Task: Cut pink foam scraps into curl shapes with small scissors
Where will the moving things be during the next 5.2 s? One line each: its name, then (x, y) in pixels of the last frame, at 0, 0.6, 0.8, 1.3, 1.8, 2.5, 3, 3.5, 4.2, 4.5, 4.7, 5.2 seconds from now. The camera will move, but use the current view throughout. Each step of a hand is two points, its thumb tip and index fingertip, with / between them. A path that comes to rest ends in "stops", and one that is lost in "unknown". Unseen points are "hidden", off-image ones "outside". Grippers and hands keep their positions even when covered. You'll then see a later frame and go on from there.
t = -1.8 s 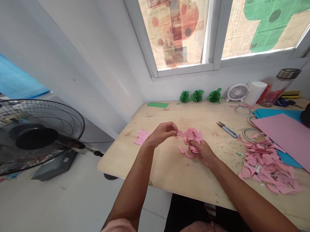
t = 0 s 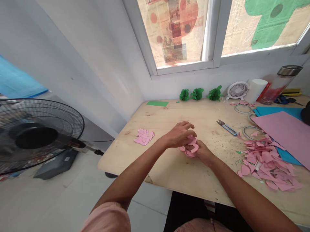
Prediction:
bunch of pink foam cutouts: (191, 148) (190, 148) (189, 148) (187, 143) (188, 142) (187, 144) (188, 143) (187, 146) (188, 147) (189, 143) (197, 137) (197, 136)
left hand: (192, 140)/(195, 140) (188, 144)/(196, 142) (188, 144)/(195, 142) (185, 137)/(188, 128) (184, 135)/(182, 135) (184, 136)/(184, 137) (183, 138)/(182, 140) (189, 138)/(188, 141) (186, 138)/(186, 137) (181, 133)/(181, 130) (176, 134)/(177, 132) (179, 135)/(178, 134)
right hand: (186, 147)/(187, 150) (187, 151)/(187, 150) (190, 148)/(185, 149) (188, 144)/(186, 146) (188, 144)/(185, 145) (186, 146)/(185, 147) (187, 144)/(186, 147) (186, 147)/(184, 149) (184, 151)/(183, 150) (186, 146)/(187, 149) (192, 138)/(193, 139) (193, 137)/(193, 138)

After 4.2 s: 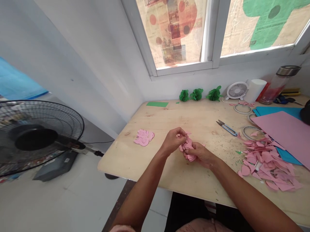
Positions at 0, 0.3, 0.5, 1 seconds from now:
bunch of pink foam cutouts: (188, 148) (189, 143) (197, 137) (197, 136)
left hand: (186, 138)/(186, 138) (181, 133)/(180, 130) (176, 134)/(177, 132) (179, 136)/(178, 135)
right hand: (184, 151)/(183, 150) (186, 146)/(187, 149) (192, 138)/(193, 139) (193, 138)/(193, 139)

